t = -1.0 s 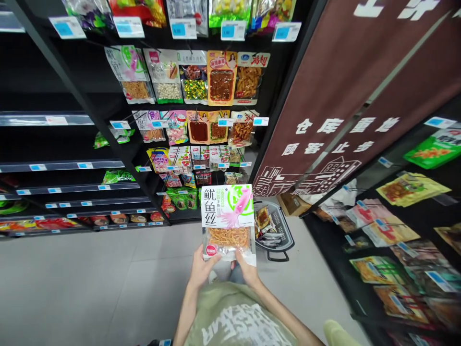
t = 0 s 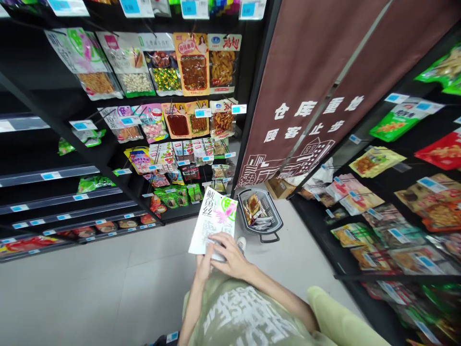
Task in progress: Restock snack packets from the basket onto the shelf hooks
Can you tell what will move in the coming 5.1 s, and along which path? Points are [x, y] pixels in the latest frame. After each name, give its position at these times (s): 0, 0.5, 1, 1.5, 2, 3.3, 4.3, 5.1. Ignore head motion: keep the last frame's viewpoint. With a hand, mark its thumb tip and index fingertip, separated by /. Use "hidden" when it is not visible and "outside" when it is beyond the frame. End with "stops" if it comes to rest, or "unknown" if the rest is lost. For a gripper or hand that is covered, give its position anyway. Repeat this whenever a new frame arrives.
white shredded squid snack packet: [214, 224] [196, 222] [204, 221] [204, 221] [204, 221] [207, 223] [209, 224] [227, 236]
left hand: [212, 245]/[209, 233] [180, 243]/[185, 229] [182, 242]/[189, 227] [183, 242]/[189, 228] [183, 241]/[189, 228] [185, 240]/[192, 228] [192, 238]/[194, 229] [223, 257]/[221, 239]
right hand: [212, 262]/[208, 250] [219, 244]/[220, 253] [218, 245]/[217, 254] [217, 246]/[218, 255] [217, 247]/[216, 255] [213, 256]/[216, 259] [214, 254]/[214, 256] [224, 242]/[224, 249]

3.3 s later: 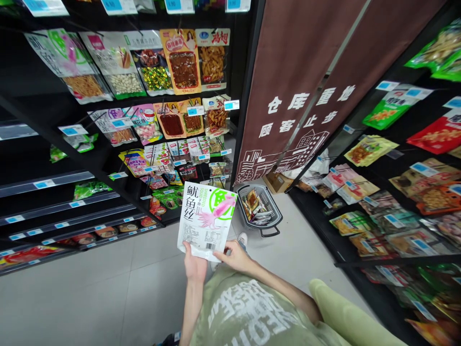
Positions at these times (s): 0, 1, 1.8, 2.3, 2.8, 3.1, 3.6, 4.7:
white shredded squid snack packet: [206, 221] [208, 222] [227, 233] [217, 223] [205, 221] stops
left hand: [185, 240]/[192, 227] [192, 237]/[194, 228] [224, 254]/[221, 236] [212, 242]/[213, 244] [194, 241]/[192, 232] [194, 242]/[190, 232] [195, 241]/[191, 231] [198, 239]/[196, 233]
right hand: [214, 253]/[217, 257] [215, 251]/[215, 254] [224, 239]/[224, 246] [213, 256]/[220, 272] [216, 244]/[215, 245] stops

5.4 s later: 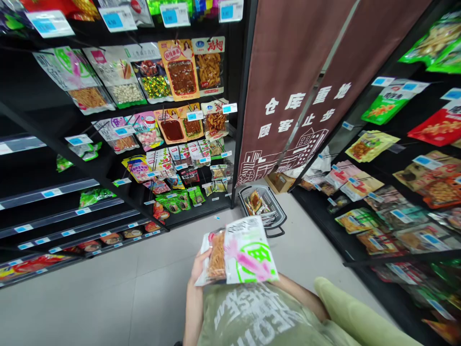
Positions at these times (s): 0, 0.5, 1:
white shredded squid snack packet: [237, 253] [215, 247] [217, 241]

